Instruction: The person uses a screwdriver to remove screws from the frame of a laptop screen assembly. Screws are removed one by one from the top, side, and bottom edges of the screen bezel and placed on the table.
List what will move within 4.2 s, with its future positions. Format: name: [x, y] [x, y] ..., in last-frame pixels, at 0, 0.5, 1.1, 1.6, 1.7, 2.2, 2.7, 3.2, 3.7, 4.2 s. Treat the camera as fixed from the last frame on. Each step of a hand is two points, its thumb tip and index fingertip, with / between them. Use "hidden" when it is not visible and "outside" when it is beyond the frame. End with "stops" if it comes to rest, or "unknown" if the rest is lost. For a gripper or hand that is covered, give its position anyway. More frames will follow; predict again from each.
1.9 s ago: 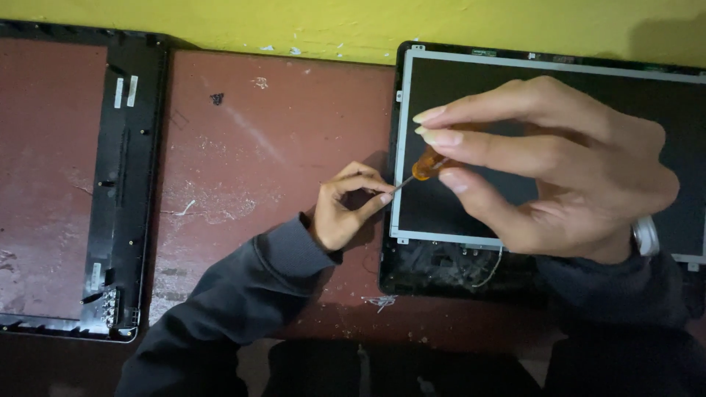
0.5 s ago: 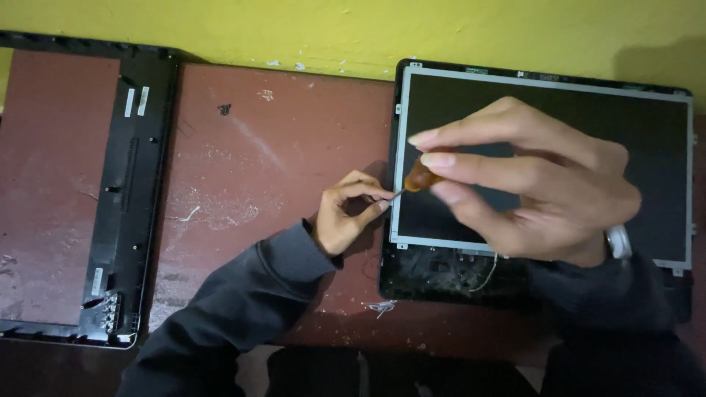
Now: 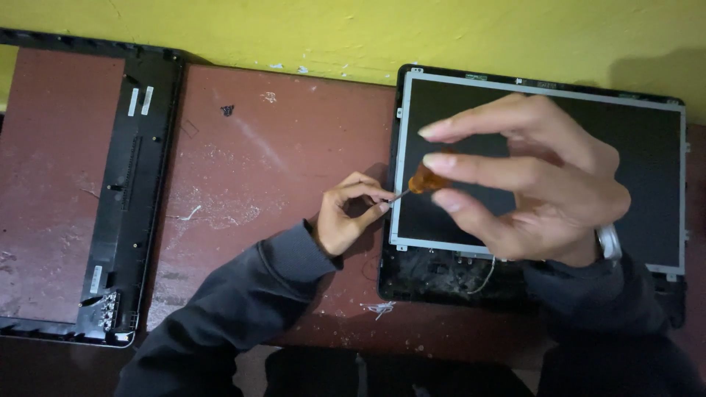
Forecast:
orange-handled screwdriver: [422, 181] [421, 182] [422, 180] [426, 182] [426, 182] [421, 189] [422, 203] [409, 202] [422, 204] [415, 204]
right hand: [437, 192]/[438, 166] [430, 187]/[446, 164] [434, 188]/[445, 161] [438, 193]/[449, 168] [446, 185]/[453, 166] [420, 203]/[438, 173] [433, 223]/[441, 204] [431, 215]/[426, 205] [430, 224]/[446, 204] [443, 223]/[441, 213]

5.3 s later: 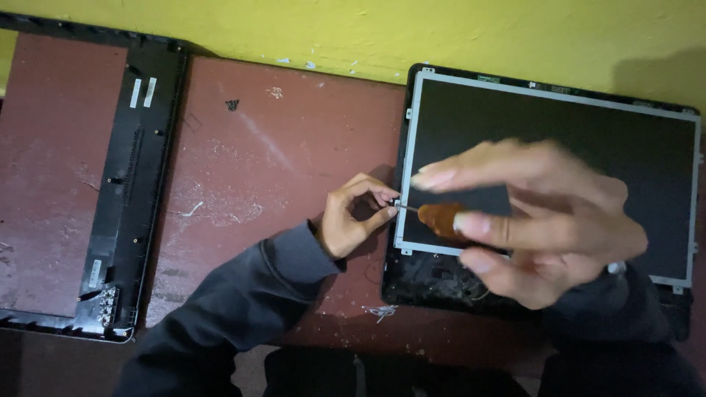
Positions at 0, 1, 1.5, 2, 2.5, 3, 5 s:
orange-handled screwdriver: [435, 216] [433, 207] [431, 210] [430, 203] [437, 207] [432, 213] outside
right hand: [452, 244]/[470, 219] [456, 219]/[446, 203] [456, 224]/[449, 214] [460, 224]/[443, 202] [416, 211]/[452, 186] [422, 222]/[442, 201] outside

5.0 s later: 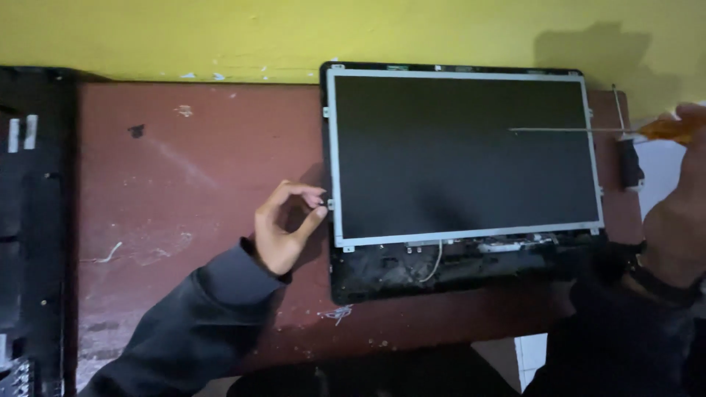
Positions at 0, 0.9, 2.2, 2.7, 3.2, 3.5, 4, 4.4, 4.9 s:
orange-handled screwdriver: [645, 130] hidden hidden [511, 223] [449, 221] [444, 223] [424, 239] [386, 255] [380, 261]
left hand: [322, 205]/[321, 194] [428, 231]/[432, 172] [431, 243]/[441, 229] [366, 226]/[372, 219] [338, 243]/[353, 236] [341, 238]/[355, 239] [345, 248]/[352, 237] stops

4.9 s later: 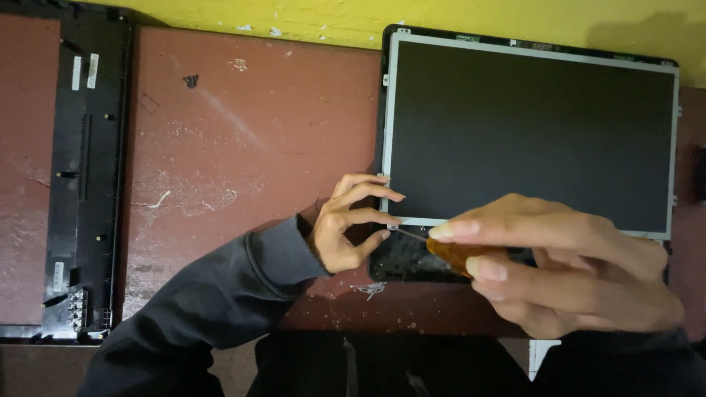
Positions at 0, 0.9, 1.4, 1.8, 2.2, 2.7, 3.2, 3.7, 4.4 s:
orange-handled screwdriver: [450, 250] [443, 261] [446, 263] [448, 255] [443, 252] [455, 228] [451, 266] [442, 268] [438, 254]
left hand: [389, 228]/[399, 223] [388, 228]/[395, 224] [388, 227]/[396, 226] [391, 230]/[399, 220] [393, 228]/[404, 211] [393, 228]/[402, 201] [385, 233]/[399, 214] [385, 234]/[398, 219] [385, 235]/[398, 221]
right hand: [493, 287]/[459, 224] [460, 308]/[459, 265] [476, 306]/[458, 257] [464, 274]/[462, 265] [459, 274]/[454, 263] [452, 253]/[455, 248] [444, 302]/[457, 273] [486, 295]/[460, 265] [475, 294]/[467, 279]

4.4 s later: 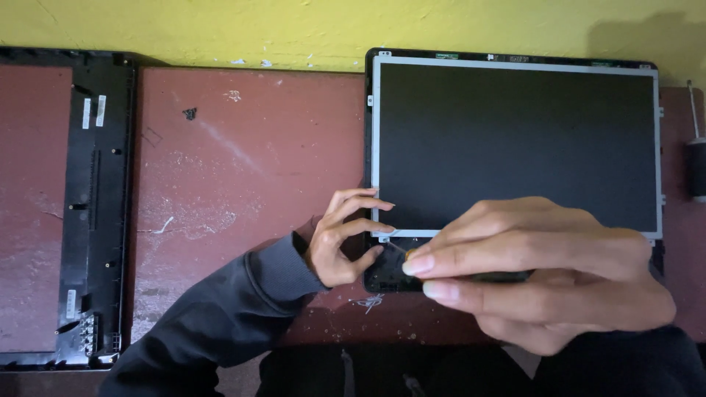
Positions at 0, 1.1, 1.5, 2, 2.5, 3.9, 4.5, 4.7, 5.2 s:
orange-handled screwdriver: [411, 258] [425, 267] [427, 276] [422, 272] [417, 267] [431, 252] [436, 273] [422, 263] [422, 267]
right hand: [447, 294]/[438, 281] [439, 316]/[438, 279] [443, 328]/[440, 285] [444, 332]/[441, 299] [467, 332]/[428, 300] [438, 278]/[443, 263] [443, 310]/[444, 298] [478, 307]/[452, 292] [467, 314]/[444, 291]

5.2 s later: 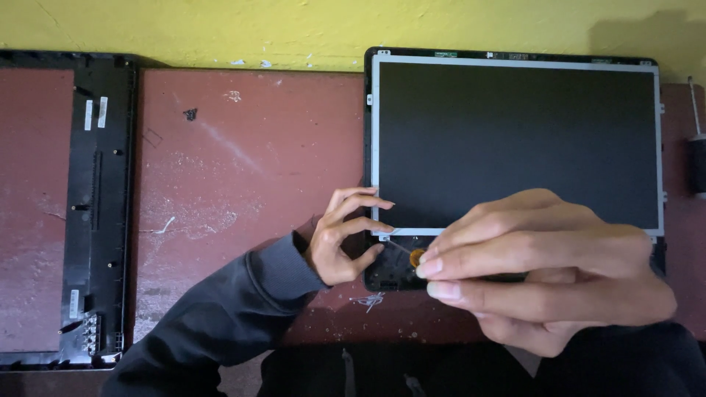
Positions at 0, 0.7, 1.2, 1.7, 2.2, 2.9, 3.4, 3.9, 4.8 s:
orange-handled screwdriver: [418, 259] [423, 267] [417, 265] [432, 269] [421, 269] [429, 269] [620, 225] [700, 238] [643, 201]
LCD screen assembly in black housing: [515, 170] [515, 170] [515, 170] [515, 170] [515, 170] [515, 170] [519, 177] [473, 196] [384, 199]
left hand: [380, 243]/[389, 233] [379, 245]/[388, 234] [380, 245]/[389, 234] [379, 245]/[388, 233] [380, 245]/[390, 233] [361, 217]/[353, 179] [360, 230]/[358, 194] [291, 249]/[287, 204] [236, 207]/[230, 180]
right hand: [463, 305]/[440, 283] [443, 331]/[430, 294] [477, 327]/[422, 295] [436, 317]/[452, 285] [460, 337]/[425, 293] [418, 311]/[423, 276] [674, 239]/[678, 204] outside outside/[702, 239]

